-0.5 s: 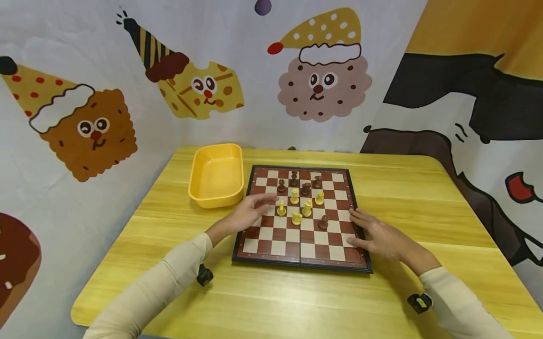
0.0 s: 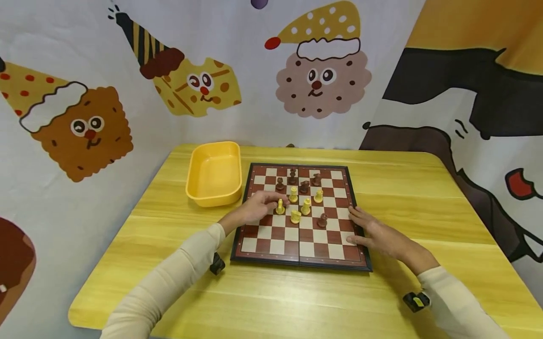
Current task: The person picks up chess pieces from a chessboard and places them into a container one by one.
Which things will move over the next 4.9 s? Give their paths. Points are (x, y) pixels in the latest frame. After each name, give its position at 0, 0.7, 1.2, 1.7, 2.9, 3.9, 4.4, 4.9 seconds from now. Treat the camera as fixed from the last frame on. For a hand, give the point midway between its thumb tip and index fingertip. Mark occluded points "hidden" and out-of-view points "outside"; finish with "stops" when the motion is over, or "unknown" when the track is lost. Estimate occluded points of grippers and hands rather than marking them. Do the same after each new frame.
yellow chess bishop: (280, 207) (281, 209) (280, 206) (278, 203) (243, 180) (219, 174) (215, 173) hidden
left hand: (285, 203) (285, 207) (282, 203) (280, 199) (244, 175) (218, 168) (212, 162) (225, 161)

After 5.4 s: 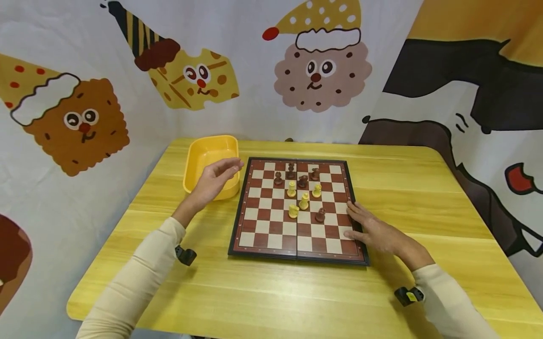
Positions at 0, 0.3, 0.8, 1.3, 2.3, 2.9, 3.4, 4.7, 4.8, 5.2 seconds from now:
yellow chess knight: (293, 211) (293, 211) (293, 211) (293, 211) (294, 212) (285, 202) (273, 193) (233, 172) (230, 170) (219, 166)
left hand: (240, 164) (252, 167) (277, 183) (293, 204) (300, 212) (291, 202) (279, 192) (238, 170) (237, 169) (225, 163)

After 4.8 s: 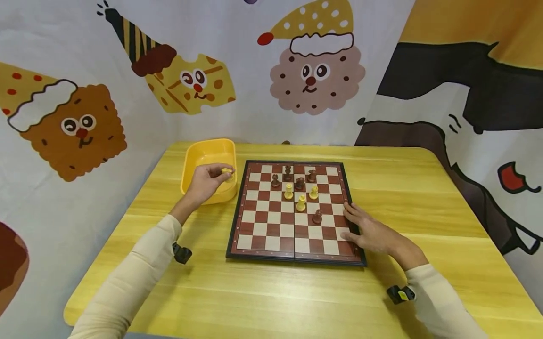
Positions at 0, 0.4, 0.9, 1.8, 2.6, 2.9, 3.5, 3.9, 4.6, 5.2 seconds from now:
yellow chess knight: (227, 173) (216, 169) (218, 164) (221, 156) stops
dark brown chess pawn: (275, 181) (275, 181) (275, 181) (275, 181) (275, 181) (275, 181) (277, 181) (277, 180) (272, 180) (265, 175)
left hand: (234, 172) (222, 166) (222, 162) (249, 166) (268, 174) (275, 176) (281, 177) (282, 179) (276, 174) (268, 167)

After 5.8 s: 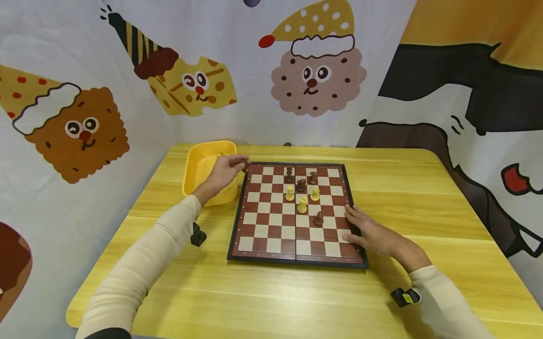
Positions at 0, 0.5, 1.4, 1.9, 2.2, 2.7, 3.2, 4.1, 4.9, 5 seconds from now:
dark brown chess pawn: (245, 167) (221, 169) hidden hidden hidden (208, 181) stops
tall yellow chess piece: (290, 193) (290, 193) (290, 193) (290, 193) (290, 193) (290, 193) (290, 193) (290, 193) (284, 184) (282, 183)
left hand: (248, 160) (222, 163) (217, 159) (228, 159) (240, 159) (261, 165) (282, 178) (297, 191) (290, 181) (288, 179)

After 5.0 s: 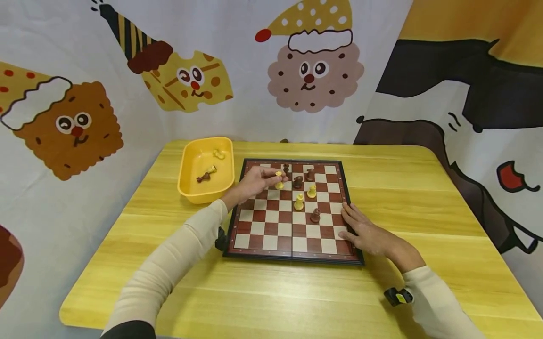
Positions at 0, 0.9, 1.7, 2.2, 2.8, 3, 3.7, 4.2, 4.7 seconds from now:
tall yellow chess piece: (279, 181) (251, 169) (221, 163) (214, 162) (225, 171) stops
left hand: (284, 176) (257, 164) (226, 158) (219, 156) (229, 152) (255, 162) (308, 198) (307, 201) (306, 204)

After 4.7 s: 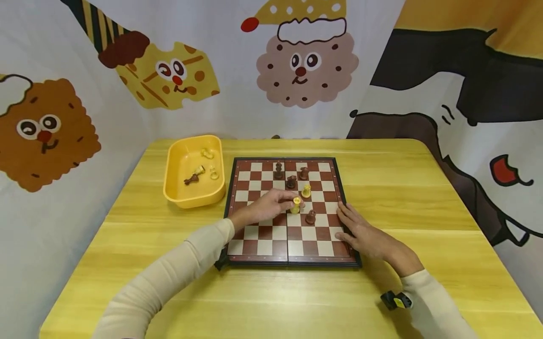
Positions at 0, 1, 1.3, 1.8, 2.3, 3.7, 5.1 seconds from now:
tall yellow chess piece: (296, 205) (281, 194) (267, 186) (246, 180) (219, 169) (218, 183) (218, 183)
left hand: (301, 206) (286, 191) (272, 182) (249, 176) (219, 165) (219, 153) (277, 167)

